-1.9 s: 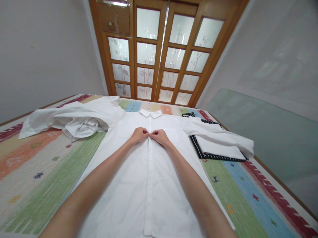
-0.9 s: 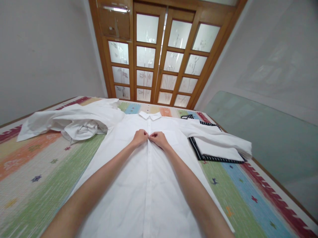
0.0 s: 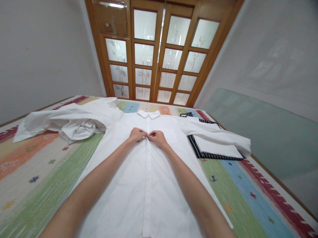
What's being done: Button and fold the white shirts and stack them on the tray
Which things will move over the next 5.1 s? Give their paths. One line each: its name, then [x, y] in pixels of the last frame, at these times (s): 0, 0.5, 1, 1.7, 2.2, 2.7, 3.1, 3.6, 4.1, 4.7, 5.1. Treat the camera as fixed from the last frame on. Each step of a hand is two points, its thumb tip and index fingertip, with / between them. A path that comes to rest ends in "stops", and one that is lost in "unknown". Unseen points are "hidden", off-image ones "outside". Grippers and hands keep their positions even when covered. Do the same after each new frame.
right hand: [148, 137]/[148, 137] [148, 138]/[148, 138] [148, 136]/[148, 137] [149, 136]/[149, 137] [149, 135]/[151, 138] [149, 136]/[150, 138] [149, 136]/[149, 139] [150, 136]/[149, 138] [149, 135]/[149, 136] [153, 136]/[151, 137] [167, 135]/[168, 133]

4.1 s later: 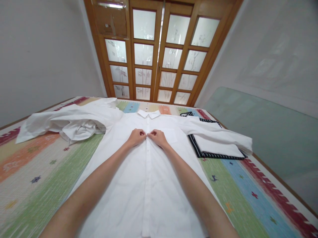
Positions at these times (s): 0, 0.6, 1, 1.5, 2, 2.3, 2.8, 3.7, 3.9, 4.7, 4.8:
left hand: [145, 135]/[145, 137] [145, 135]/[148, 134] [147, 137]/[149, 137] [147, 137]/[149, 137] [148, 137]/[148, 138] [148, 137]/[148, 140] [135, 137]/[137, 136] [134, 140]/[136, 134] [134, 140]/[136, 134] [140, 160]/[141, 147] [141, 162]/[143, 149]
right hand: [149, 135]/[149, 136] [153, 136]/[151, 137] [167, 135]/[168, 133] [171, 133]/[168, 129] [167, 130]/[167, 130] [166, 130]/[167, 130] [167, 130]/[168, 129] [142, 137]/[142, 131] [141, 139]/[142, 131] [144, 186]/[142, 161] [144, 200]/[140, 170]

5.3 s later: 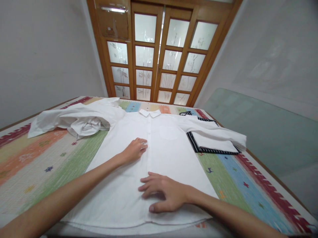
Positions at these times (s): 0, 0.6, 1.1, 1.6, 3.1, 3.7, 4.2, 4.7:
right hand: [149, 208]/[139, 197] [150, 148]/[152, 151] [152, 149]/[152, 150] [151, 149]/[151, 149] [150, 149]/[150, 149] [150, 148]/[151, 151] [149, 147]/[153, 151] [149, 147]/[154, 149]

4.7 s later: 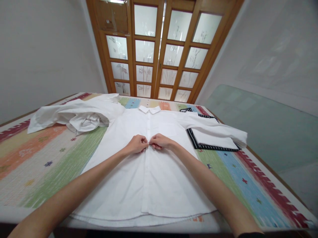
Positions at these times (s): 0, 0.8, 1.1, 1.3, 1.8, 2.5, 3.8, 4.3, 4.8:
left hand: [147, 146]/[147, 147] [145, 143]/[144, 146] [137, 139]/[138, 136] [129, 137]/[129, 130] [124, 134]/[123, 128] [141, 162]/[147, 149] [145, 171]/[148, 170] [146, 169]/[147, 171] [149, 170]/[146, 169]
right hand: [148, 144]/[153, 146] [150, 143]/[149, 145] [148, 146]/[147, 146] [150, 151]/[147, 149] [149, 164]/[144, 149] [146, 215]/[130, 199] [151, 170]/[151, 172] stops

